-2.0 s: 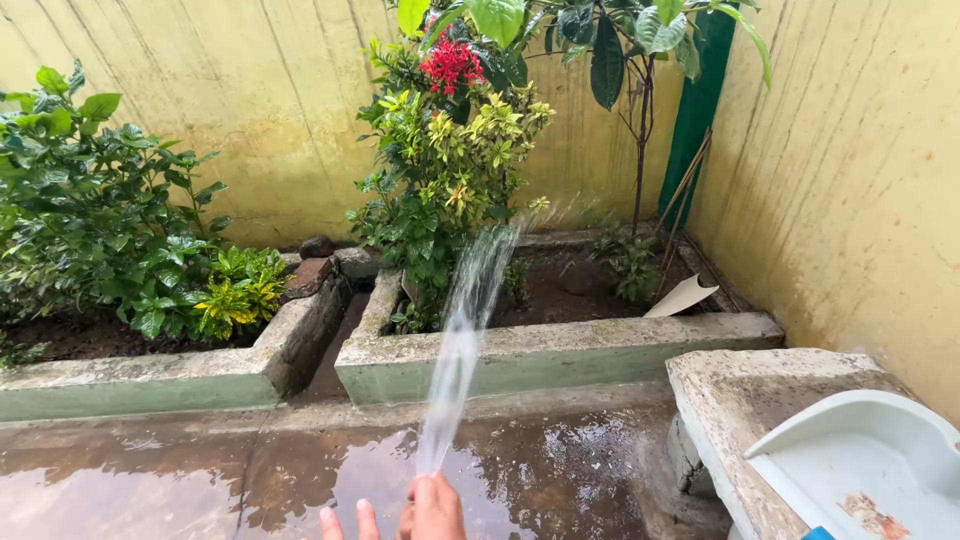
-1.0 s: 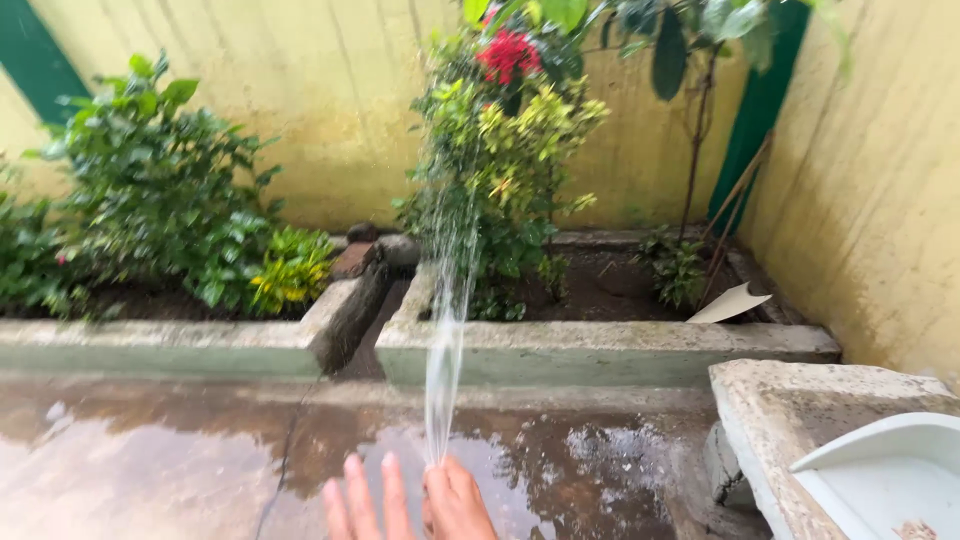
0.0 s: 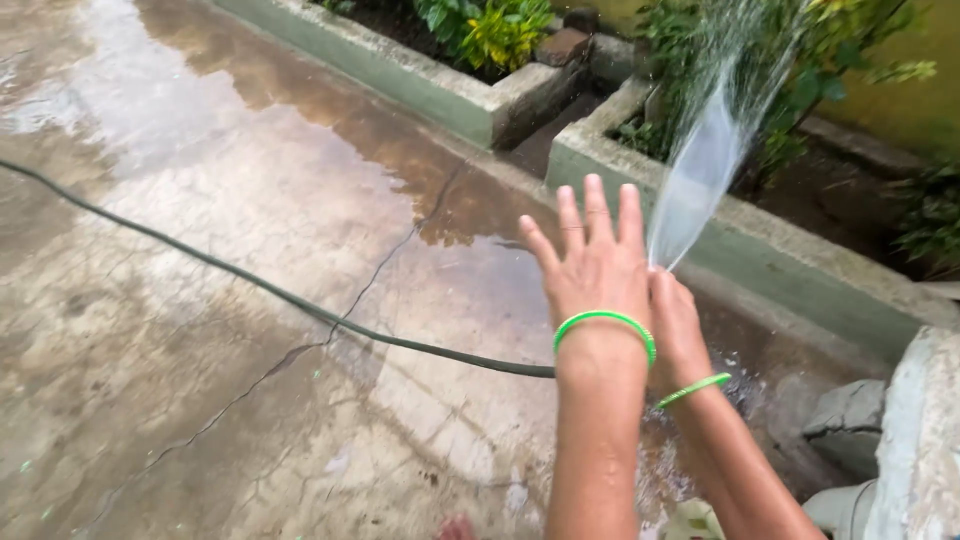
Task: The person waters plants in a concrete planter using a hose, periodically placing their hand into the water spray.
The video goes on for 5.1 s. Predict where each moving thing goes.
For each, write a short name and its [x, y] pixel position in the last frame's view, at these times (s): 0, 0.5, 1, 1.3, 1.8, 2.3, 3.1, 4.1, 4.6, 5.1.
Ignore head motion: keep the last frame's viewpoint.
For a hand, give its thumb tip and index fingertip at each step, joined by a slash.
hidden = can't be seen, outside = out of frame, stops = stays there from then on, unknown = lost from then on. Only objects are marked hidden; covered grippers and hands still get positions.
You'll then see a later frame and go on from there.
green garden hose: [285, 295] [296, 301] [300, 299] [303, 295] [286, 287] [261, 273] [79, 103] [171, 191] [180, 180] [558, 314]
left hand: [641, 269]/[620, 183] [551, 423]/[522, 365] [547, 377]/[524, 321] [599, 276]/[588, 192] [595, 275]/[579, 198] [574, 285]/[568, 200] [576, 281]/[576, 228] [600, 291]/[588, 228] [594, 304]/[580, 245] [591, 310]/[572, 252]
right hand: [658, 267]/[624, 267] [660, 267]/[625, 270] [653, 251]/[637, 261] [621, 249]/[597, 259] [616, 255]/[589, 261] [596, 269]/[587, 274] [518, 295]/[515, 251] [567, 302]/[552, 305] [508, 314]/[493, 282] [575, 307]/[553, 318]

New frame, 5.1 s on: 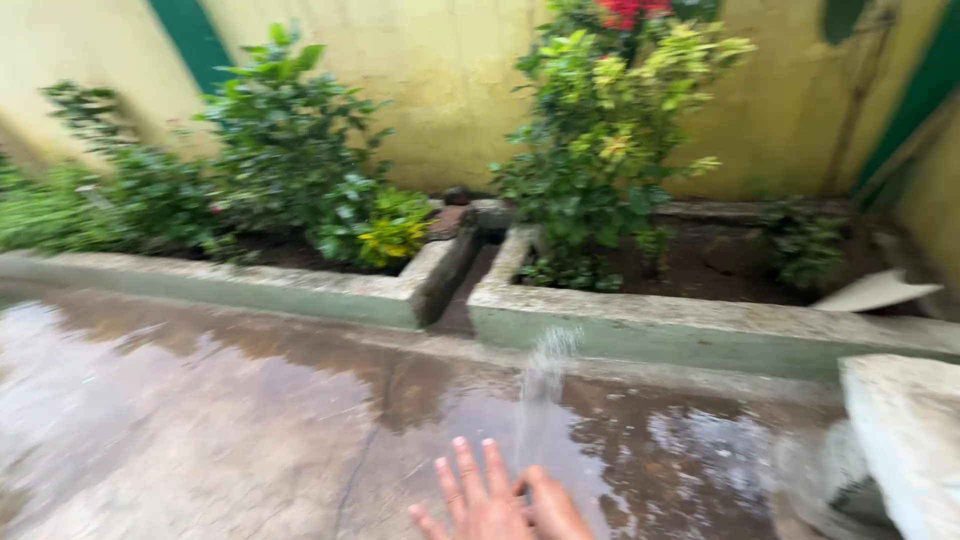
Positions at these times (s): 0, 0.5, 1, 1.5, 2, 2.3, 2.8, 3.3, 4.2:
green garden hose: [521, 488] [563, 535] [588, 504] [564, 480] outside outside outside outside outside
left hand: [529, 501]/[489, 446] [508, 490]/[508, 454] [565, 481]/[558, 421] [564, 496]/[539, 430] [508, 507]/[483, 443] [497, 513]/[464, 450] [494, 502]/[457, 453] [493, 506]/[460, 453] [492, 509]/[468, 457]
right hand: [532, 473]/[518, 494] [625, 471]/[613, 477] [641, 446]/[629, 453] [561, 464]/[555, 480] [496, 492]/[475, 509] [502, 493]/[495, 505] [495, 489]/[499, 490] [503, 476]/[507, 481] [521, 478]/[521, 493]

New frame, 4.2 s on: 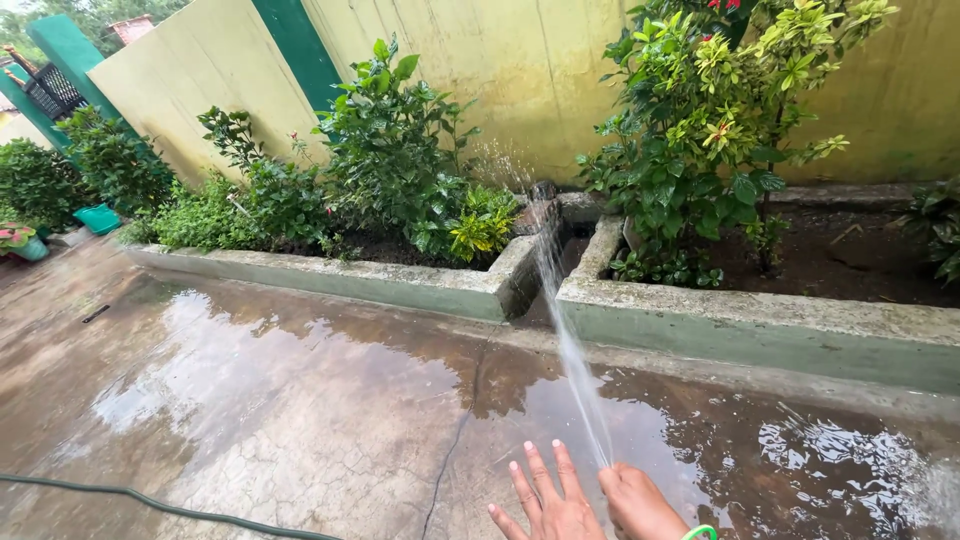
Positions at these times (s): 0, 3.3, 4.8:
green garden hose: [173, 510] outside [129, 533]
right hand: [606, 471]/[605, 487] outside outside

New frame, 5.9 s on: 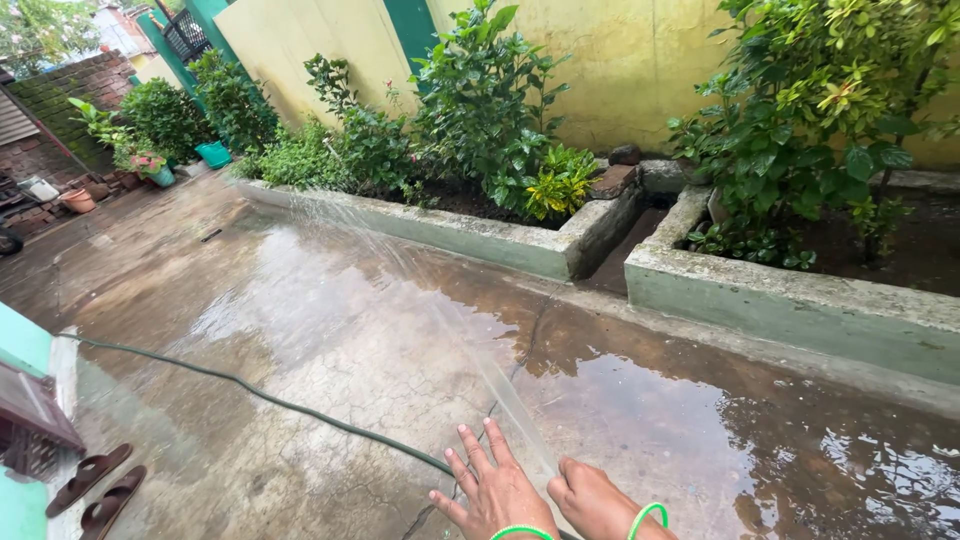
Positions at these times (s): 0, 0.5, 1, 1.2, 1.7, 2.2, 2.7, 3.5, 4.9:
green garden hose: [270, 397] [275, 399] [290, 403] [297, 403] [273, 401] [267, 380] [255, 377] [235, 374] [303, 398]
left hand: [552, 491]/[483, 422] [571, 502]/[502, 418] [591, 504]/[515, 416] [588, 489]/[524, 424] [551, 436]/[544, 406] [569, 430]/[559, 398] [580, 400]/[573, 376] [586, 412]/[576, 374] [597, 434]/[573, 375]
right hand: [554, 479]/[565, 486] [564, 476]/[562, 503] [584, 469]/[580, 484] [592, 459]/[587, 473] [603, 435]/[593, 454] [626, 421]/[616, 430] [656, 399]/[645, 403] [617, 411]/[610, 413] [592, 437]/[610, 446]

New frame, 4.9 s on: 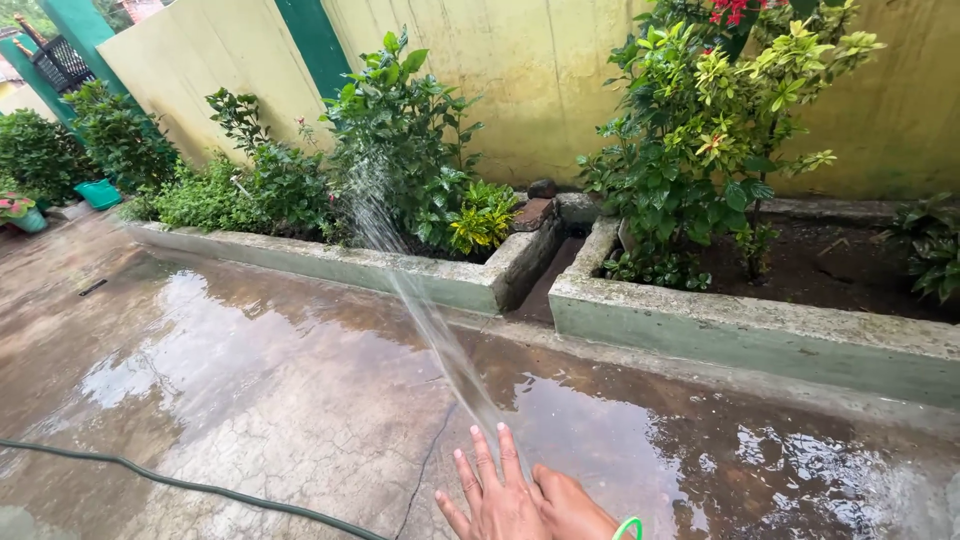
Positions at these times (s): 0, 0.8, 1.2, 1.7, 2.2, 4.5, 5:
green garden hose: [195, 486] [180, 484] [173, 483] [171, 482] [179, 478] hidden hidden
left hand: [525, 486]/[499, 425] [521, 479]/[499, 431] [515, 477]/[500, 429] [533, 475]/[511, 427] [546, 485]/[523, 427] unknown
right hand: [523, 485]/[541, 491] [542, 476]/[550, 480] [556, 459]/[553, 475] [565, 458]/[560, 473] [571, 455]/[564, 470] unknown

